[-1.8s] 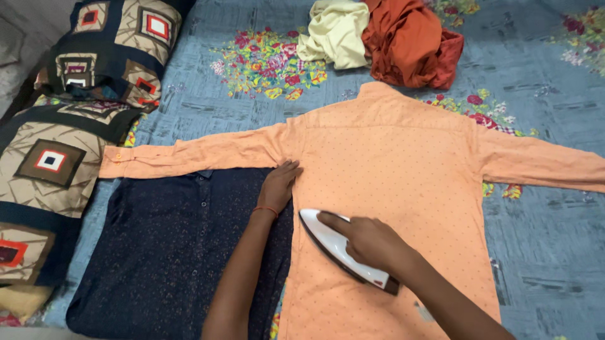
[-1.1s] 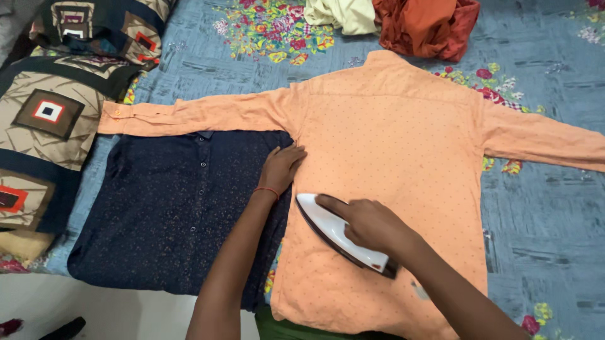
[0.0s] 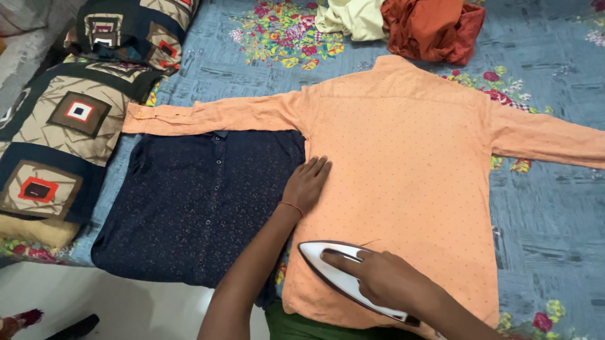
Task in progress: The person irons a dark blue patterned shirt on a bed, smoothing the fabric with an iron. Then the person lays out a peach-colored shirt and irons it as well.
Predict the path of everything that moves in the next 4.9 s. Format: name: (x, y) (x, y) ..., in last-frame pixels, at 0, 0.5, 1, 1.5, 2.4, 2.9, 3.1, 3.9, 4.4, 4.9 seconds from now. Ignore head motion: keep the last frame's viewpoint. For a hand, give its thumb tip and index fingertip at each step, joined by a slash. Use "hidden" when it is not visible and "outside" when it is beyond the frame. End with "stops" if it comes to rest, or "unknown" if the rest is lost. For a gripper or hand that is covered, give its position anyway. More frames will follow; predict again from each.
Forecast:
white and black electric iron: (357, 280) (348, 316) (370, 263) (404, 272) (465, 280) (387, 209) (393, 188) (485, 233) (486, 237) (443, 258)
left hand: (318, 179)/(327, 163) (319, 172)/(328, 157) (332, 201)/(337, 183) (350, 224)/(346, 194) (354, 227)/(347, 195) (353, 180)/(351, 156) (358, 181)/(352, 156) (361, 188)/(351, 160) (354, 202)/(341, 174) (338, 218)/(326, 190)
right hand: (365, 278)/(319, 253) (350, 337)/(313, 303) (367, 268)/(367, 220) (404, 268)/(409, 222) (463, 276)/(475, 233) (387, 198)/(386, 158) (397, 183)/(395, 150) (492, 229)/(504, 194) (493, 246)/(493, 190) (456, 257)/(424, 218)

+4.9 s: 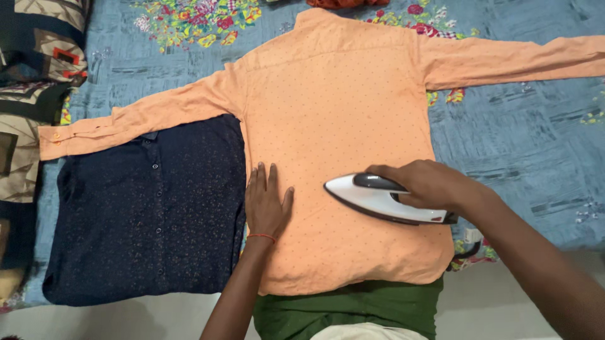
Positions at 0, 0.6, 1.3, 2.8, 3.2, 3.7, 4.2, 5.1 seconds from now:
white and black electric iron: (389, 199) (387, 288) (387, 233) (364, 249) (342, 252) (307, 245) (281, 250) (342, 181)
left hand: (291, 189)/(271, 164) (288, 194)/(272, 170) (359, 239)/(355, 211) (305, 226)/(286, 199) (295, 220)/(273, 196) (255, 216)/(251, 191) (219, 204)/(233, 176) (308, 181)/(300, 155)
right hand: (400, 195)/(366, 166) (412, 307)/(377, 263) (394, 253)/(390, 202) (377, 266)/(355, 210) (358, 273)/(328, 218) (319, 265)/(295, 213) (293, 261)/(276, 209) (346, 183)/(342, 135)

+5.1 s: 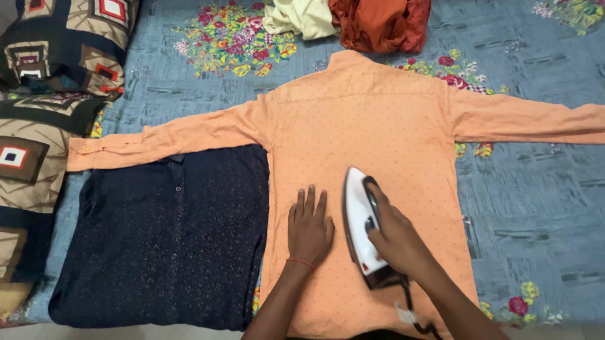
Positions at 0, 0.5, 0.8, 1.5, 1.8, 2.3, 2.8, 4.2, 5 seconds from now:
white and black electric iron: (369, 228) (406, 223) (424, 207) (444, 205) (369, 189) (374, 173) (396, 170) (382, 124) (440, 127)
left hand: (329, 220)/(323, 193) (329, 225)/(320, 195) (346, 219)/(352, 185) (371, 202)/(374, 173) (333, 167)/(327, 143) (339, 170)/(332, 147) (364, 171)/(363, 144) (350, 129)/(350, 107) (374, 134)/(369, 110)
right hand: (373, 230)/(372, 181) (410, 223)/(414, 176) (427, 205)/(436, 160) (445, 207)/(445, 159) (373, 181)/(365, 140) (379, 163)/(370, 125) (401, 162)/(395, 123) (388, 116)/(379, 82) (450, 116)/(449, 80)

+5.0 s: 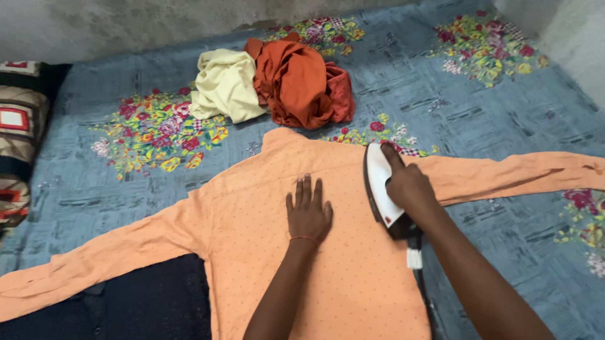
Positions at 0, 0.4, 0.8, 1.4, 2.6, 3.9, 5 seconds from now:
white and black electric iron: (389, 191) (420, 196) (419, 193) (385, 266) outside outside outside
left hand: (327, 204)/(318, 179) (330, 200)/(320, 175) (334, 227)/(326, 204) (342, 274)/(330, 243) (339, 333)/(324, 294) outside/(326, 327) outside/(283, 336)
right hand: (396, 179)/(388, 144) (427, 190)/(423, 150) (422, 188)/(423, 144) (390, 255)/(380, 214) outside/(373, 292) outside/(370, 336) outside

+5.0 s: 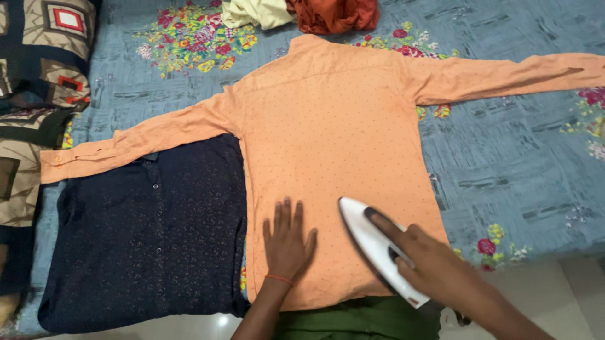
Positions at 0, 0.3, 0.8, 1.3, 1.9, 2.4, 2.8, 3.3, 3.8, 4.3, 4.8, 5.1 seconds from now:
white and black electric iron: (388, 253) (346, 245) (311, 196) (304, 156) (283, 165) (305, 205) (287, 197) (297, 218) (299, 256) (337, 268) (352, 235) (369, 230)
left hand: (314, 230)/(298, 202) (304, 238)/(286, 210) (267, 190)/(259, 169) (254, 163)/(247, 146) (250, 163)/(252, 153) (254, 211)/(252, 197) (262, 230)/(266, 215) (264, 230)/(265, 220) (250, 202)/(253, 188) (296, 234)/(287, 209) (308, 242)/(288, 214) (306, 245)/(287, 216)
right hand: (403, 263)/(376, 211) (360, 248)/(330, 204) (314, 188)/(293, 152) (308, 149)/(288, 116) (287, 160)/(261, 131) (311, 199)/(276, 171) (292, 194)/(260, 165) (302, 217)/(267, 187) (293, 252)/(257, 223) (347, 275)/(325, 230) (357, 236)/(338, 198) (373, 228)/(358, 189)

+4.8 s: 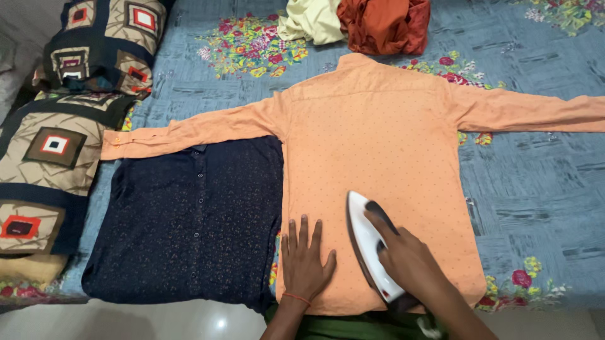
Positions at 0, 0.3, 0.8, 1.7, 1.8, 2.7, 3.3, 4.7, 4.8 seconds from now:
white and black electric iron: (380, 250) (399, 248) (435, 265) (476, 272) (457, 258) (362, 118) (394, 109) (394, 111) (368, 116)
left hand: (332, 251)/(317, 221) (331, 254)/(317, 222) (382, 255)/(382, 227) (413, 255)/(405, 223) (389, 230)/(379, 202) (338, 113)/(334, 92) (340, 113)/(332, 92) (324, 114)/(319, 99) (314, 116)/(308, 103)
right hand: (385, 253)/(371, 212) (402, 247)/(393, 206) (441, 268)/(436, 220) (487, 277)/(484, 224) (464, 262)/(464, 209) (367, 109)/(367, 77) (397, 100)/(395, 69) (399, 105)/(391, 71) (373, 107)/(359, 76)

